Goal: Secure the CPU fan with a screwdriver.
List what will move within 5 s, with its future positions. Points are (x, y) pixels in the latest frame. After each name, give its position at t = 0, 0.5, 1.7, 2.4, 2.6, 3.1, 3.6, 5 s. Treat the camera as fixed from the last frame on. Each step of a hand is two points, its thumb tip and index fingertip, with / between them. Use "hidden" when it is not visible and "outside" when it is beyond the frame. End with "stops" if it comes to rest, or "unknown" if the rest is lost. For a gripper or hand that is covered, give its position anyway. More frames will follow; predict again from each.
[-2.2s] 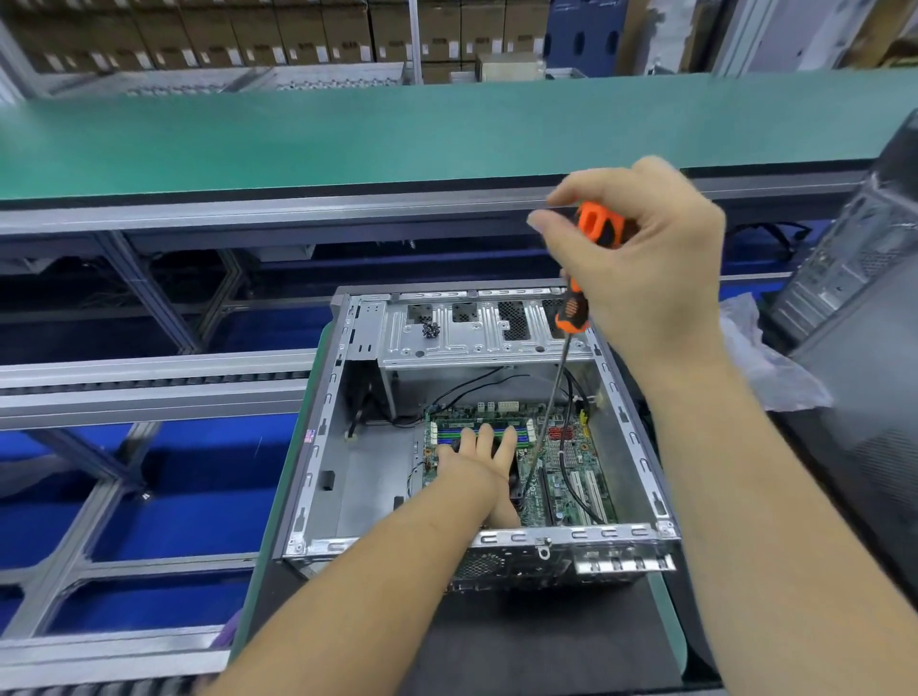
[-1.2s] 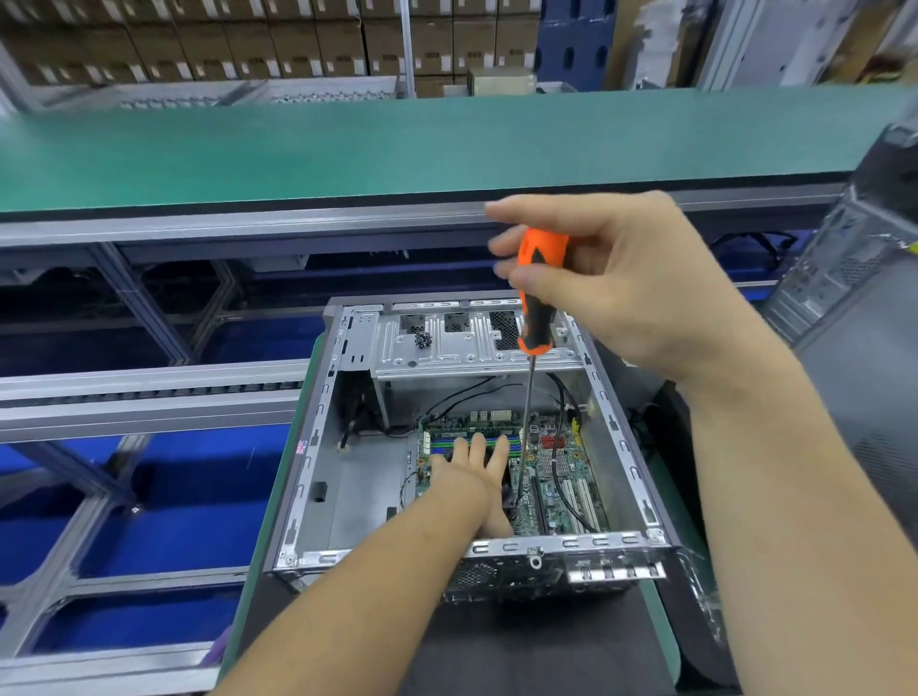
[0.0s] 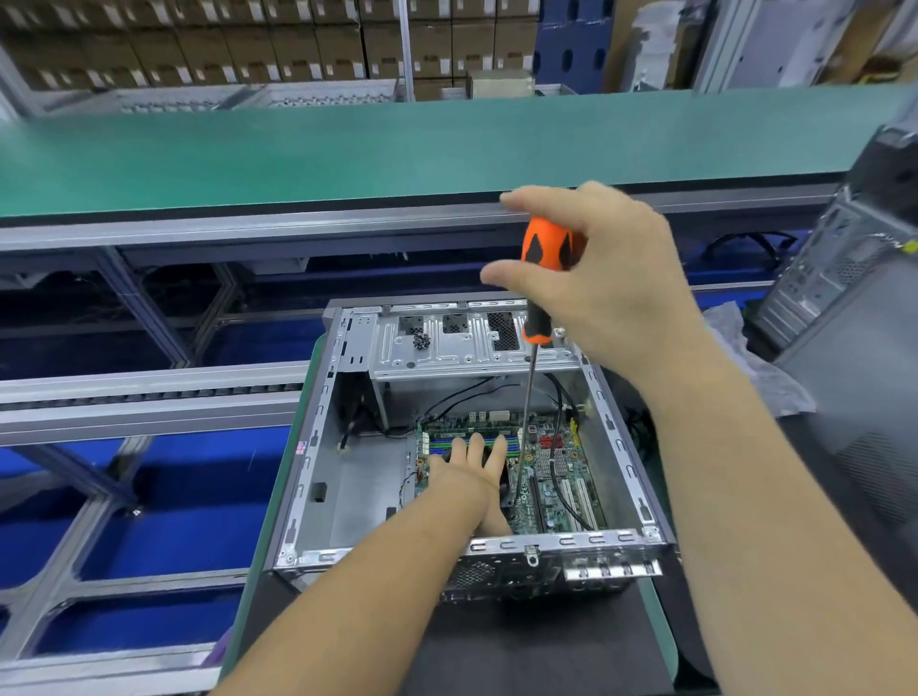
orange and black screwdriver: (536, 342) (535, 356) (551, 343) (562, 338) (544, 354) (551, 345) (551, 340) (575, 336)
right hand: (488, 268)/(498, 202) (529, 305)/(491, 207) (523, 249)/(541, 225) (532, 260)/(552, 211) (548, 276)/(527, 204) (538, 258)/(539, 208) (525, 257)/(527, 207) (555, 252)/(568, 201)

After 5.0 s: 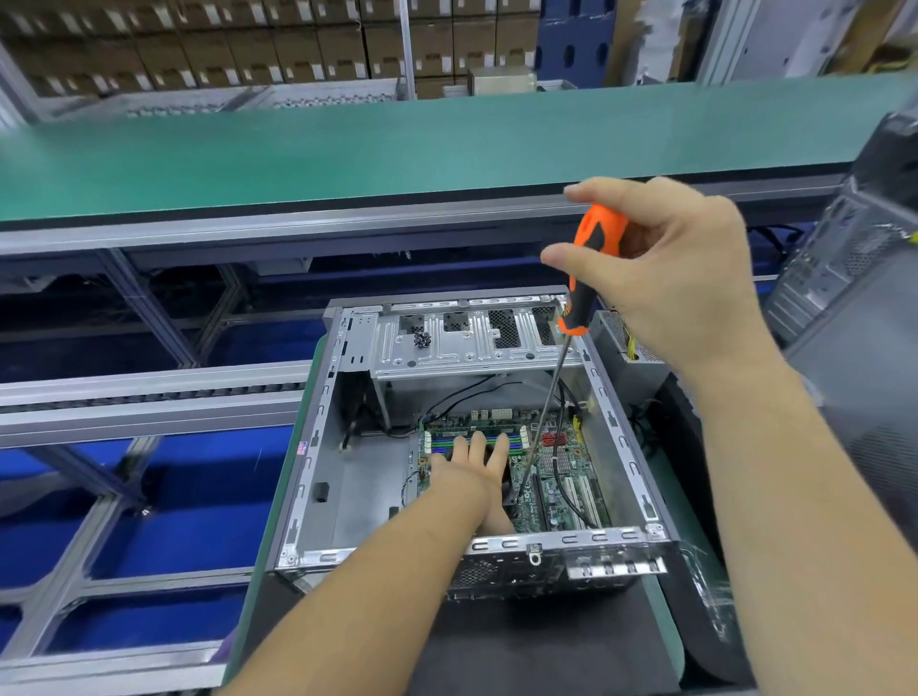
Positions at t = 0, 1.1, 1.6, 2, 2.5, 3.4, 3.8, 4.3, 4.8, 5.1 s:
orange and black screwdriver: (572, 332) (547, 333) (543, 355) (535, 359) (529, 351) (574, 346) (560, 341) (545, 335) (539, 334) (532, 342)
right hand: (551, 246)/(564, 195) (524, 264)/(521, 189) (539, 274)/(521, 206) (518, 287)/(505, 205) (494, 278)/(487, 223) (551, 274)/(550, 218) (530, 280)/(524, 218) (506, 268)/(524, 209) (513, 265)/(521, 207) (502, 269)/(510, 226)

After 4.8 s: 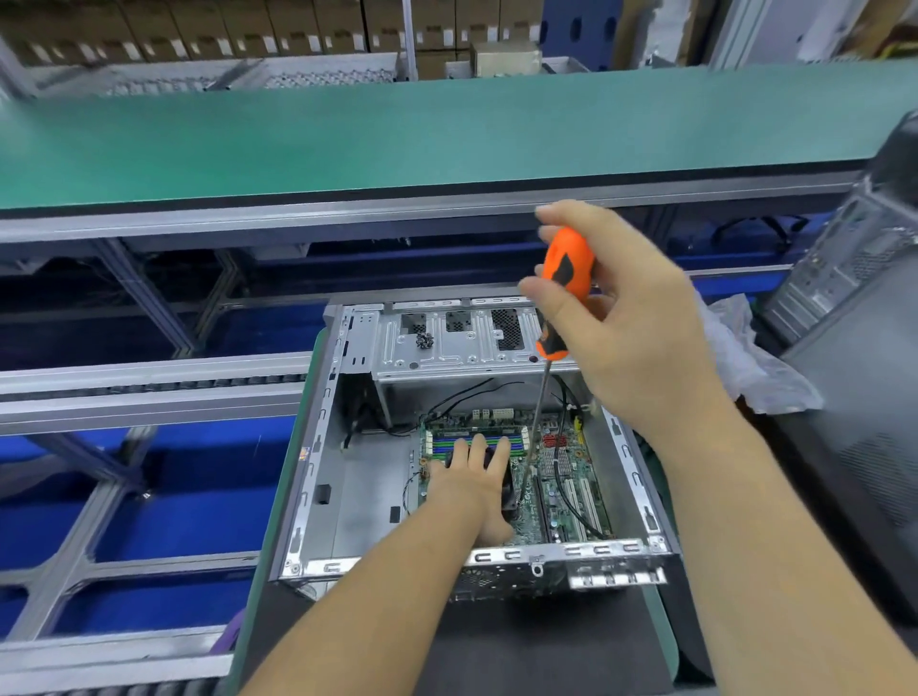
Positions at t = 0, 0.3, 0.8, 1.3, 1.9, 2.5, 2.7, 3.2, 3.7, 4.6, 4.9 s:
orange and black screwdriver: (549, 356) (544, 368) (558, 372) (555, 378) (544, 373) (553, 361) (556, 370) (568, 358) (547, 380) (556, 381) (561, 374)
left hand: (505, 528)/(504, 437) (505, 528)/(504, 437) (508, 530)/(504, 437) (516, 511)/(506, 434) (517, 505)/(506, 440) (517, 506)/(509, 435) (517, 506)/(509, 435) (518, 507)/(508, 434) (518, 507)/(508, 449) (517, 503)/(509, 429) (515, 499)/(505, 429)
right hand: (525, 285)/(534, 224) (514, 291)/(523, 247) (525, 292)/(539, 256) (563, 306)/(536, 241) (557, 305)/(524, 231) (532, 283)/(532, 250) (537, 300)/(527, 238) (539, 309)/(533, 225) (534, 324)/(501, 241) (529, 296)/(546, 269) (527, 277)/(532, 272)

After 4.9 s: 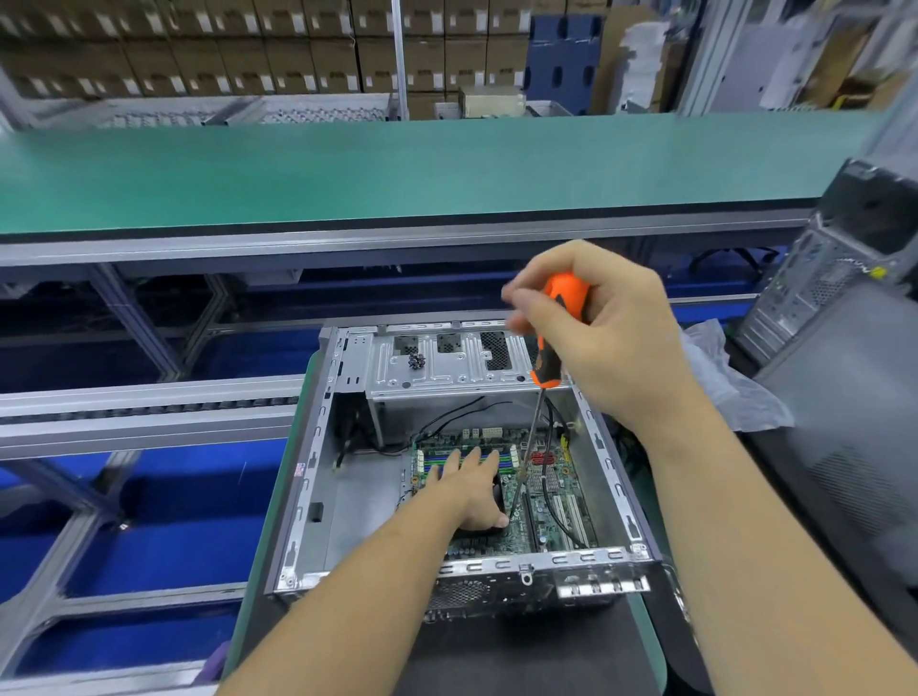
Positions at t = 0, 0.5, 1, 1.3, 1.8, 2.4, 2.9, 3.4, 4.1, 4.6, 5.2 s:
orange and black screwdriver: (544, 385) (545, 372) (530, 376) (535, 368) (525, 373) (526, 386) (536, 382) (540, 379) (542, 376) (543, 376) (548, 383)
left hand: (504, 515)/(494, 447) (509, 509)/(494, 456) (511, 555)/(496, 454) (509, 553)/(496, 454) (508, 552)/(494, 453) (483, 542)/(497, 459) (490, 547)/(497, 458) (502, 551)/(498, 458) (503, 547)/(500, 458) (500, 549)/(499, 459) (494, 549)/(499, 461)
right hand: (512, 299)/(516, 294) (521, 287)/(525, 252) (494, 310)/(497, 299) (483, 298)/(543, 295) (480, 320)/(529, 308) (508, 331)/(512, 321) (520, 327)/(533, 319) (499, 328)/(535, 318) (501, 332)/(542, 312) (501, 317)/(572, 307) (504, 311)/(571, 319)

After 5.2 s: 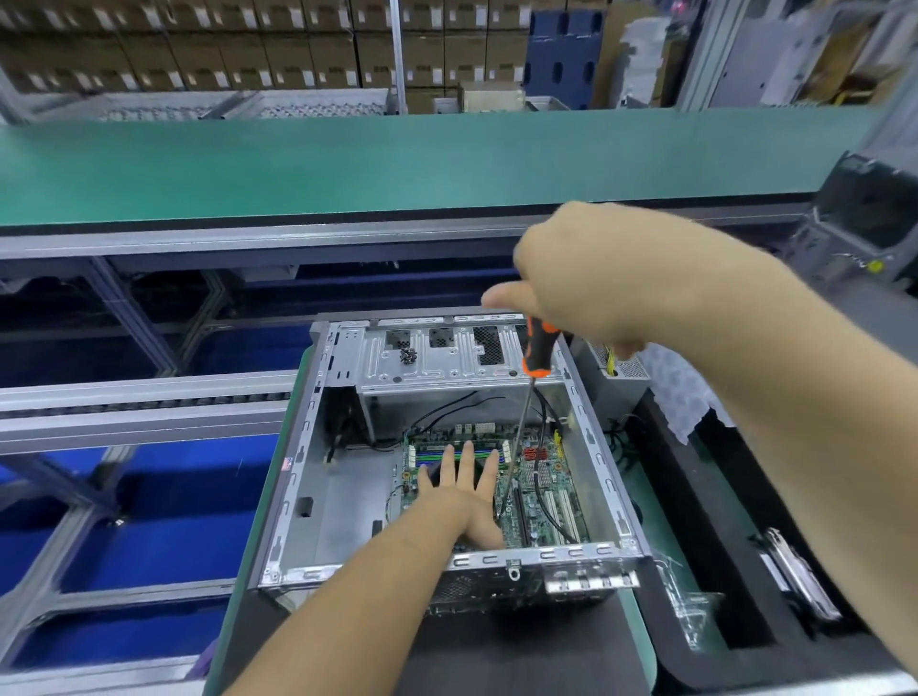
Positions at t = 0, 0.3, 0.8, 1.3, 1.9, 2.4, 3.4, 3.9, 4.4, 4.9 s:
orange and black screwdriver: (534, 375) (531, 376) (524, 379) (515, 381) (516, 364) (513, 380) (525, 374) (535, 371) stops
left hand: (485, 544)/(491, 456) (483, 542)/(492, 455) (484, 539)/(492, 455) (484, 539)/(491, 454) (487, 540)/(492, 455) (488, 540)/(491, 454) (488, 541)/(493, 454) (490, 541)/(494, 452) (489, 543)/(494, 453) (498, 518)/(479, 440)
right hand: (488, 300)/(557, 309) (507, 321)/(538, 320) (512, 337)/(513, 323) (471, 326)/(542, 305) (494, 307)/(508, 306) (506, 332)/(504, 316) (506, 334)/(494, 309) (486, 304)/(540, 296) (508, 277)/(557, 291) (527, 317)/(525, 278)

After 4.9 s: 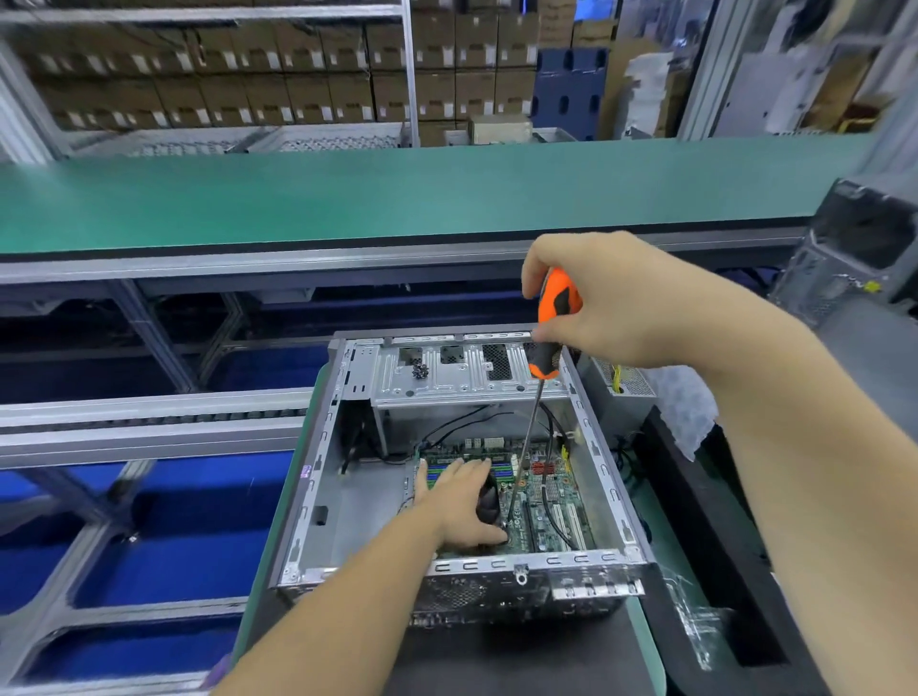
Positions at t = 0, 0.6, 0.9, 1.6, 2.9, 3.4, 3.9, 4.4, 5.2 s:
orange and black screwdriver: (542, 376) (549, 339) (549, 351) (548, 345) (501, 348) (512, 345) (534, 341) (508, 351) (518, 346)
left hand: (507, 530)/(488, 454) (511, 519)/(477, 454) (511, 520)/(478, 460) (510, 523)/(479, 462) (514, 561)/(486, 463) (511, 559)/(486, 462) stops
right hand: (531, 331)/(529, 296) (542, 290)/(544, 273) (541, 304)/(543, 287) (539, 299)/(541, 282) (470, 314)/(479, 290) (485, 316)/(500, 297) (509, 278)/(541, 286) (501, 310)/(511, 303) (484, 302)/(510, 289)

